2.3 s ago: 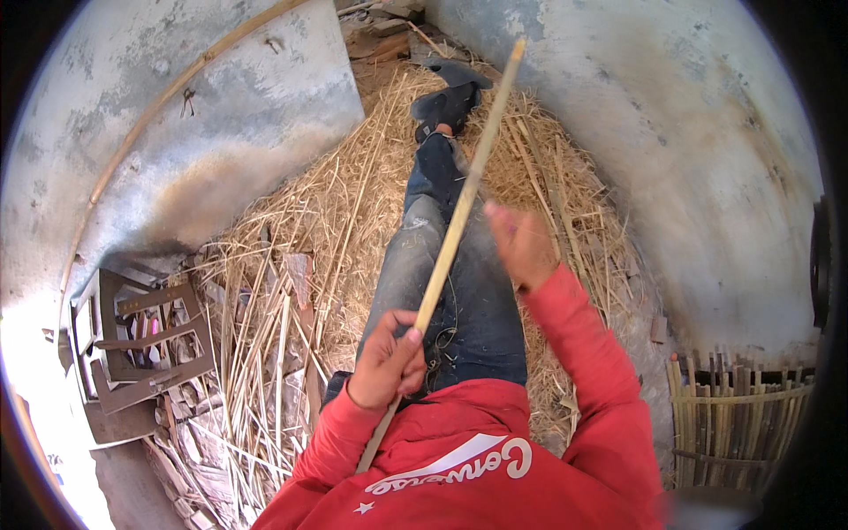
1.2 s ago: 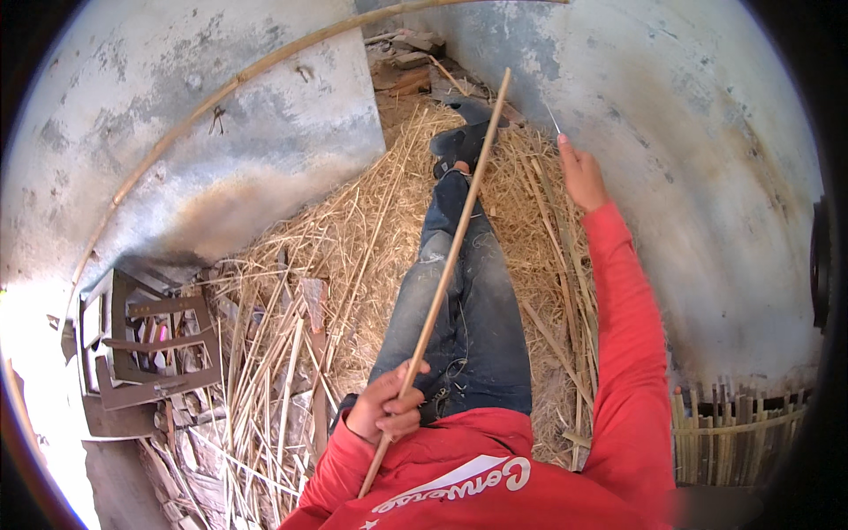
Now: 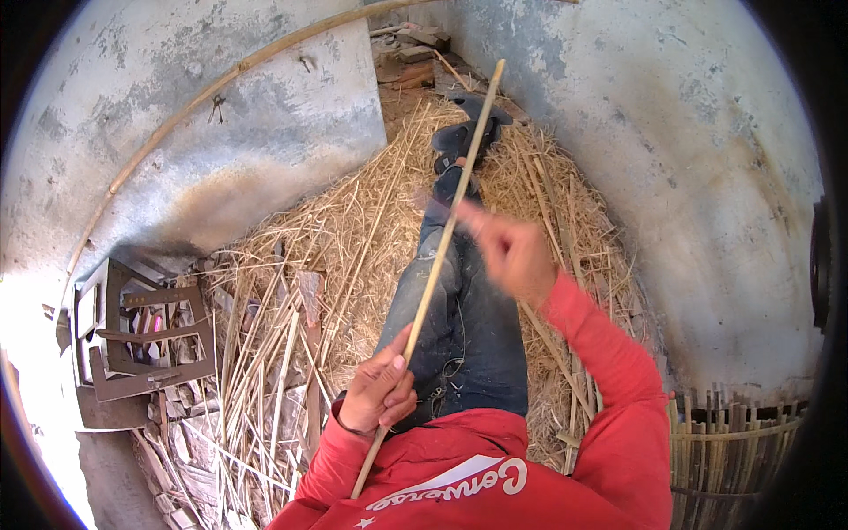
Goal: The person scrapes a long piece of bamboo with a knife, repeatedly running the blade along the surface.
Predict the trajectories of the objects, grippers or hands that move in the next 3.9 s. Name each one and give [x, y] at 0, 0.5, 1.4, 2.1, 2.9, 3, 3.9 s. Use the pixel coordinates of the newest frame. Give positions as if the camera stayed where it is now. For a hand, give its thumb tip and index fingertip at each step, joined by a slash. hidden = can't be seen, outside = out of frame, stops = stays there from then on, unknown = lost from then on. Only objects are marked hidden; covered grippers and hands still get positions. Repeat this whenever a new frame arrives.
long flat bamboo strip: [433, 276] [422, 270] [450, 271] [418, 266] [424, 269] [385, 273] [424, 272]
knife with pink handle: [458, 217] [429, 323] [483, 205] [421, 323] [435, 313] [430, 360] [434, 301]
left hand: [399, 360]/[414, 326] [387, 345]/[409, 322] [402, 393]/[418, 350] [390, 358]/[402, 319] [400, 354]/[401, 319] [372, 340]/[373, 310] [390, 344]/[417, 322]
right hand: [480, 228]/[463, 212] [445, 311]/[440, 296] [493, 220]/[499, 234] [433, 326]/[446, 332] [426, 331]/[437, 327] [422, 365]/[436, 363] [442, 300]/[455, 313]

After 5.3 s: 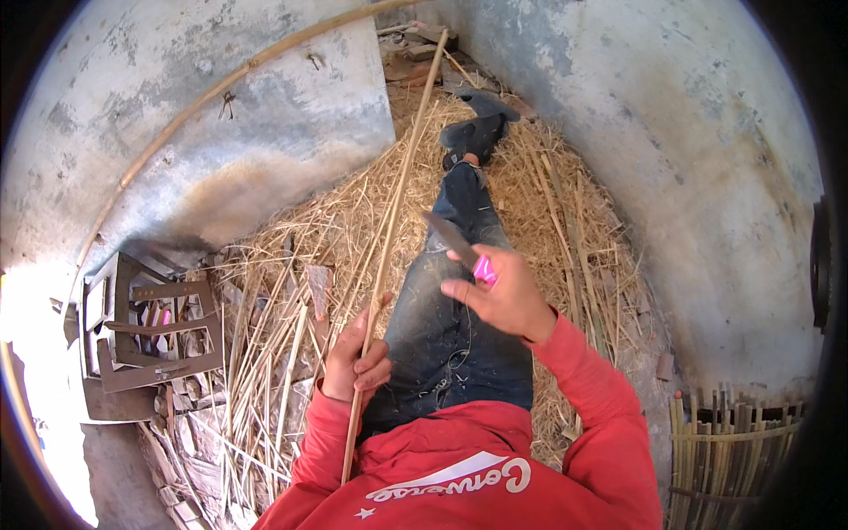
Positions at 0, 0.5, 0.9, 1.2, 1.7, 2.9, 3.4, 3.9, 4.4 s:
long flat bamboo strip: [384, 257] [440, 250] [464, 267] [444, 255] [421, 261] [447, 262] [436, 304] [426, 312] [430, 319]
knife with pink handle: [472, 258] [471, 210] [524, 167] [481, 209] [428, 311] [451, 266] [513, 185] [489, 209] [552, 169]
left hand: [360, 316]/[387, 298] [388, 349]/[420, 330] [385, 395]/[426, 371] [409, 330]/[440, 318] [399, 308]/[417, 283] [422, 317]/[436, 282] [415, 357]/[426, 319] [410, 361]/[419, 326] [408, 375]/[418, 341]
right hand: [443, 289]/[452, 272] [442, 223]/[458, 248] [499, 163]/[488, 188] [453, 211]/[445, 230] [425, 322]/[448, 316] [443, 275]/[443, 281] [511, 193]/[526, 221] [486, 220]/[507, 248] [549, 173]/[557, 200]

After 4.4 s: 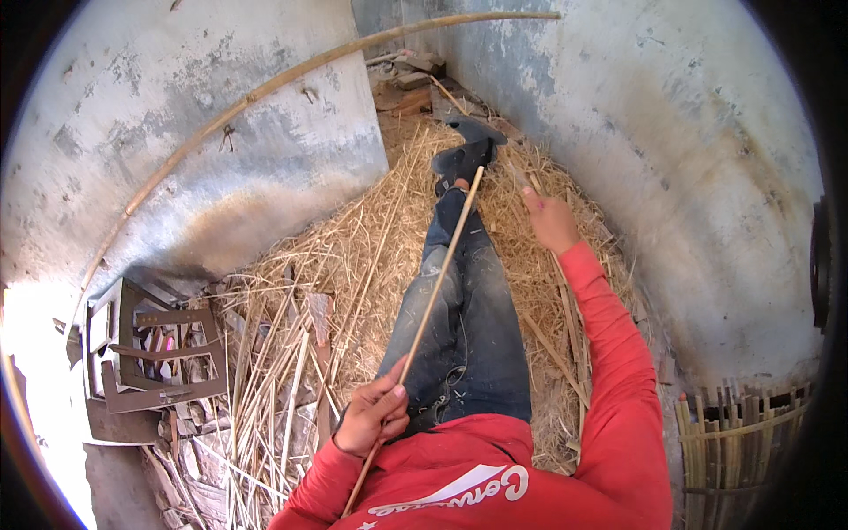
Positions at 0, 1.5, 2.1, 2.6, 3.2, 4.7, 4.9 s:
long flat bamboo strip: [419, 338] [446, 333] [413, 313] [407, 317] [413, 328] [405, 314] [396, 317]
knife with pink handle: [526, 188] [547, 146] [435, 319] [449, 225] [455, 210] [476, 214] [447, 283]
left hand: [401, 391]/[409, 360] [424, 406]/[433, 377] [400, 378]/[410, 351] [397, 378]/[406, 349] [407, 381]/[408, 351] [396, 372]/[407, 344] [391, 367]/[403, 342]
right hand: [523, 192]/[534, 216] [542, 145]/[556, 175] [427, 320]/[464, 317] [440, 236]/[473, 232] [459, 215]/[465, 218] [478, 235]/[463, 218] [463, 283]/[450, 276]

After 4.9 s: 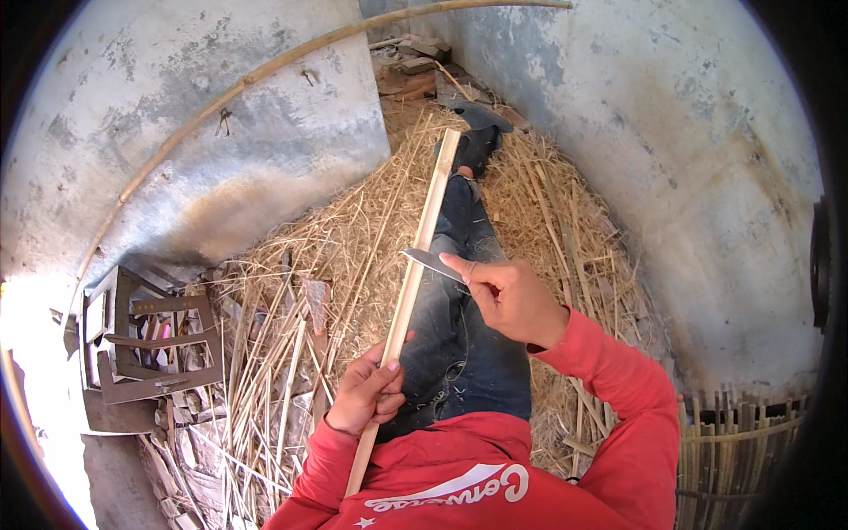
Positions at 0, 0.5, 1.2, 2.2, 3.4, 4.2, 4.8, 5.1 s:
long flat bamboo strip: [403, 310] [414, 308] [411, 309] [410, 311] [422, 299] [402, 302] [409, 304] [410, 298]
knife with pink handle: [458, 276] [460, 277] [437, 301] [454, 192] [471, 154] [444, 224] [466, 202] [440, 258]
right hand: [476, 277]/[462, 269] [474, 289]/[462, 289] [450, 310]/[422, 288] [473, 203]/[450, 181] [489, 179]/[467, 140] [463, 245]/[441, 217] [480, 223]/[462, 202] [446, 283]/[419, 260]

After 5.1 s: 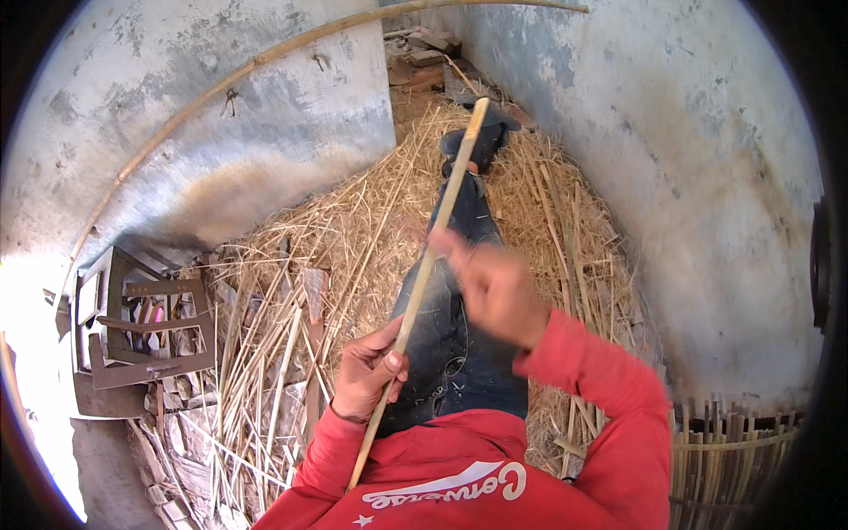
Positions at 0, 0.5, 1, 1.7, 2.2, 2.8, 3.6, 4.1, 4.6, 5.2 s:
long flat bamboo strip: [419, 291] [419, 292] [423, 297] [444, 289] [463, 257] [444, 278] [439, 266] [423, 276] [460, 261] [442, 265]
knife with pink handle: [453, 252] [489, 209] [486, 167] [481, 205] [518, 135] [490, 234] [485, 184] [430, 315] [500, 210] [477, 202]
left hand: [401, 352]/[404, 317] [401, 345]/[414, 315] [399, 346]/[422, 325] [414, 343]/[436, 316] [397, 380]/[424, 346] [404, 375]/[416, 342] [404, 358]/[416, 326] [400, 336]/[409, 305] [418, 339]/[446, 311] [408, 363]/[425, 319]
right hand: [458, 278]/[433, 253] [461, 236]/[501, 162] [495, 178]/[490, 142] [463, 222]/[470, 168] [519, 150]/[516, 117] [502, 232]/[491, 199] [484, 221]/[464, 182] [440, 322]/[412, 297] [468, 240]/[501, 170] [496, 214]/[484, 180]

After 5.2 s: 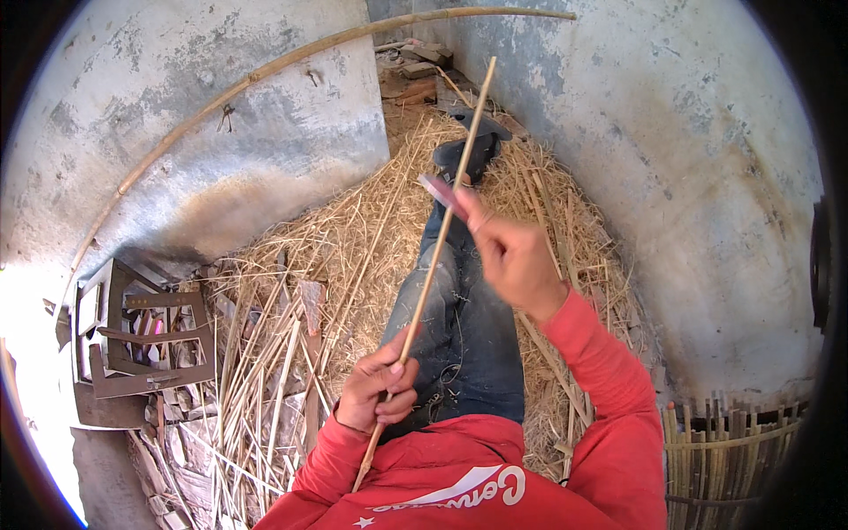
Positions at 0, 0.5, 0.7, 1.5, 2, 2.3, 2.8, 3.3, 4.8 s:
long flat bamboo strip: [431, 274] [444, 288] [438, 281] [440, 270] [485, 263] [429, 258] [452, 271] [424, 269] [461, 275]
knife with pink handle: [462, 212] [469, 232] [478, 200] [495, 210] [541, 134] [438, 272] [474, 202] [435, 285] [552, 183]
left hand: [401, 370]/[416, 327] [409, 370]/[429, 332] [400, 368]/[420, 331] [401, 358]/[423, 322] [403, 396]/[429, 370] [394, 367]/[411, 340] [408, 364]/[428, 340] [390, 344]/[415, 327] [347, 401]/[371, 409]
right hand: [481, 223]/[468, 190] [481, 244]/[465, 221] [474, 239]/[459, 205] [471, 219]/[486, 169] [542, 140]/[546, 108] [461, 273]/[440, 248] [487, 224]/[475, 183] [441, 293]/[424, 275] [527, 180]/[520, 195]

